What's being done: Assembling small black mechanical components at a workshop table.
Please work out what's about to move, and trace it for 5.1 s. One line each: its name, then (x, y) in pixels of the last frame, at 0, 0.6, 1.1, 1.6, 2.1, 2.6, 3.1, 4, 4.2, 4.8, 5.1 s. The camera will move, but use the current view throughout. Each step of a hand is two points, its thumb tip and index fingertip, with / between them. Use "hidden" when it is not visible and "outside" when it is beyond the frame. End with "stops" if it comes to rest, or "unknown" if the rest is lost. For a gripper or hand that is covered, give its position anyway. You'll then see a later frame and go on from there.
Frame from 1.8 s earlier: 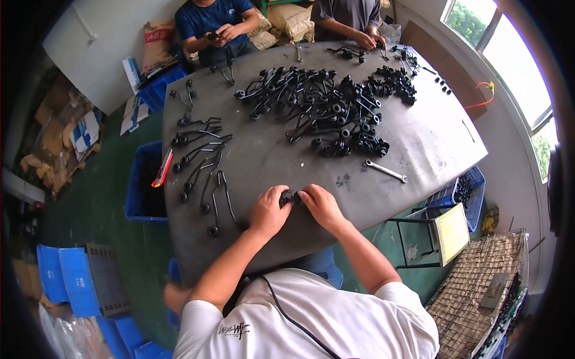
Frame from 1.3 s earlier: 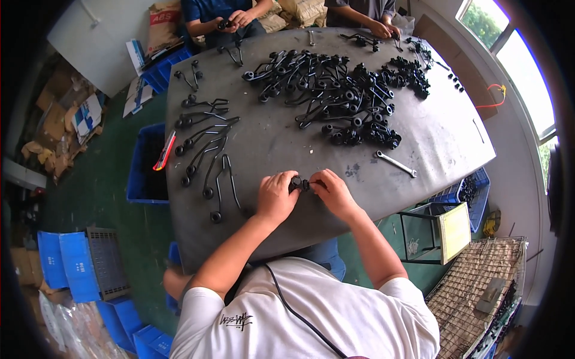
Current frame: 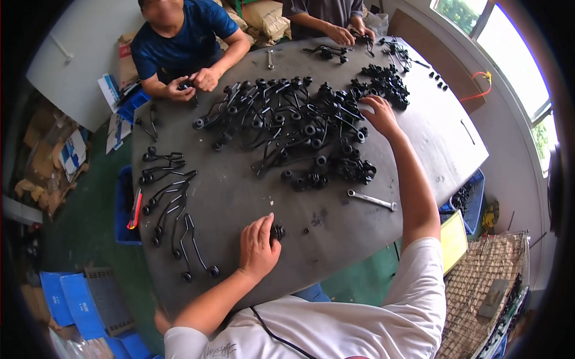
black wire fork with two rollers: (194, 249) (194, 249) (194, 249) (194, 249) (194, 249) (194, 249) (215, 245) (228, 259) stops
black plastic clamp with bolt: (277, 232) (279, 232) (278, 231) (256, 244) (262, 244) (253, 244) (253, 247) (222, 258) (219, 259) (219, 256) (222, 253)
handful of black plastic parts: (368, 95) (368, 132) (359, 167) (326, 181) (326, 181) (326, 181) (326, 181) hidden hidden hidden hidden
left hand: (271, 237)/(270, 214) (275, 237)/(275, 215) (276, 235)/(274, 220) (256, 249)/(246, 232) (254, 249)/(251, 236) (198, 260)/(181, 250) (215, 264)/(203, 251) (227, 266)/(212, 253) (222, 269)/(210, 255) (222, 264)/(210, 253) (225, 265)/(212, 254)
right hand: (360, 110)/(361, 99) (362, 118)/(353, 113) (355, 138)/(363, 137) (300, 155)/(299, 145) (274, 247)/(271, 235) (262, 249)/(260, 231) (268, 249)/(256, 234) (239, 259)/(222, 248) (237, 257)/(220, 246) (235, 257)/(220, 244) (235, 255)/(225, 240)

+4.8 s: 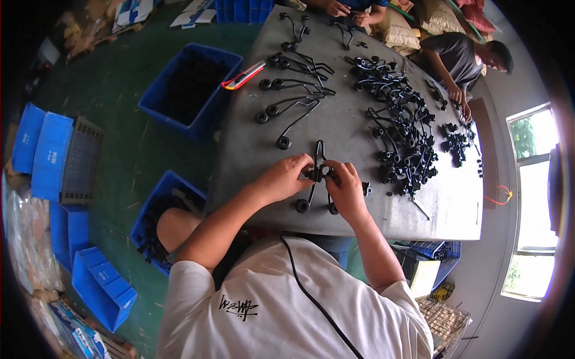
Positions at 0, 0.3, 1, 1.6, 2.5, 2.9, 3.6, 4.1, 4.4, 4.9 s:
black plastic clamp half: (366, 188) (366, 188) (364, 188) (372, 189) (329, 174) (332, 174) (323, 172) (331, 178) stops
small black round cap: hidden hidden hidden (363, 186) (363, 186) (363, 186) (343, 191) (346, 187) (336, 179) (327, 181)
left hand: (312, 181)/(310, 165) (315, 183)/(313, 166) (316, 184)/(323, 163) (315, 183)/(321, 161) (310, 185)/(318, 163) (311, 175)/(321, 150) (306, 173)/(297, 164) (315, 178)/(307, 174) stops
right hand: (330, 182)/(327, 162) (328, 180)/(330, 162) (359, 191)/(368, 179) (364, 189)/(369, 183) (320, 178)/(324, 169) (326, 190)/(337, 170) (344, 191)/(344, 185) (341, 191)/(349, 181) (331, 187)/(336, 176) (381, 193)/(389, 189)

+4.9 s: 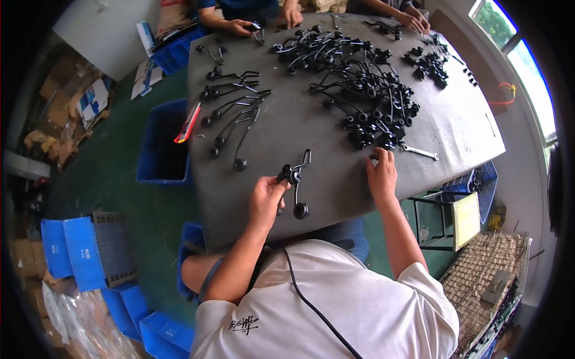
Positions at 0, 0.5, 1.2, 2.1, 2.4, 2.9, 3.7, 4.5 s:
black wire fork with two rollers: (295, 184) (300, 186) (300, 188) (309, 188) (310, 188) (305, 187) (308, 180) (306, 169)
black plastic clamp with bolt: (289, 173) (294, 176) (295, 176) (302, 176) (302, 177) (299, 175) (302, 174) (302, 163)
silver wrench: (420, 152) (420, 152) (420, 152) (420, 152) (420, 152) (420, 152) (420, 152) (373, 179)
black plastic clamp half: (296, 177) (300, 179) (301, 179) (309, 179) (310, 180) (306, 180) (309, 178) (310, 164)
small black round cap: (298, 177) (304, 180) (304, 179) hidden hidden hidden hidden (313, 165)
small black nut: (374, 157) (310, 180) (307, 179) hidden hidden hidden hidden (317, 166)
left hand: (285, 181)/(282, 181) (290, 181)/(285, 181) (292, 184)/(285, 182) (296, 182)/(289, 180) (301, 183)/(293, 183) (296, 183)/(288, 182) (298, 182)/(287, 177) (300, 181)/(286, 165)
right hand: (369, 158)/(375, 150) (313, 186)/(311, 177) (310, 184)/(311, 177) (313, 181)/(317, 178) (317, 178)/(323, 181) (321, 173)/(320, 187) (322, 175)/(322, 184) (367, 178)/(365, 172)

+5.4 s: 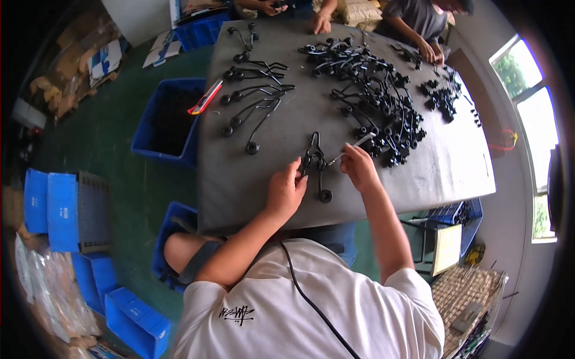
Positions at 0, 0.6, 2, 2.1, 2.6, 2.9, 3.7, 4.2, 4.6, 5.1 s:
silver wrench: (351, 148) (351, 147) (340, 152) stops
black wire fork with two rollers: (252, 121) (252, 121) (252, 121) (252, 121) (252, 121) (252, 121) (252, 121) (252, 121) (258, 116) (278, 154)
left hand: (305, 178)/(300, 160) (305, 179)/(300, 158) (225, 264)/(220, 262) unknown
right hand: (347, 145)/(343, 150) (338, 151)/(337, 154) (312, 197)/(303, 178) (306, 213)/(290, 192) (323, 233)/(305, 220) (321, 234)/(302, 221) (288, 206)/(282, 196) (320, 166)/(322, 163) (365, 119)/(371, 98) (361, 157)/(365, 144)

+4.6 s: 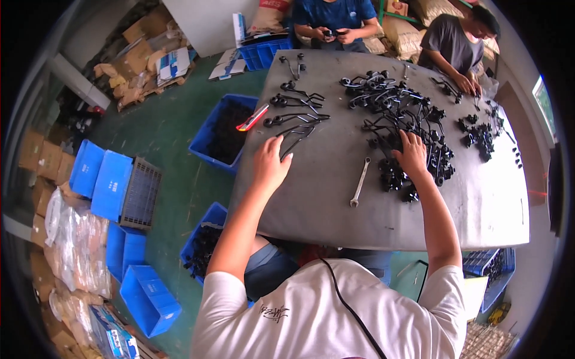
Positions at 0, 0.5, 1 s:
black wire fork with two rollers: (289, 140) (304, 176) (293, 180)
black plastic clamp piece: hidden (387, 182) (352, 184)
left hand: (286, 155)/(278, 137) (309, 180)/(300, 156) (302, 183)/(286, 162)
right hand: (395, 152)/(402, 131) (383, 188)/(388, 176) (352, 193)/(345, 181)

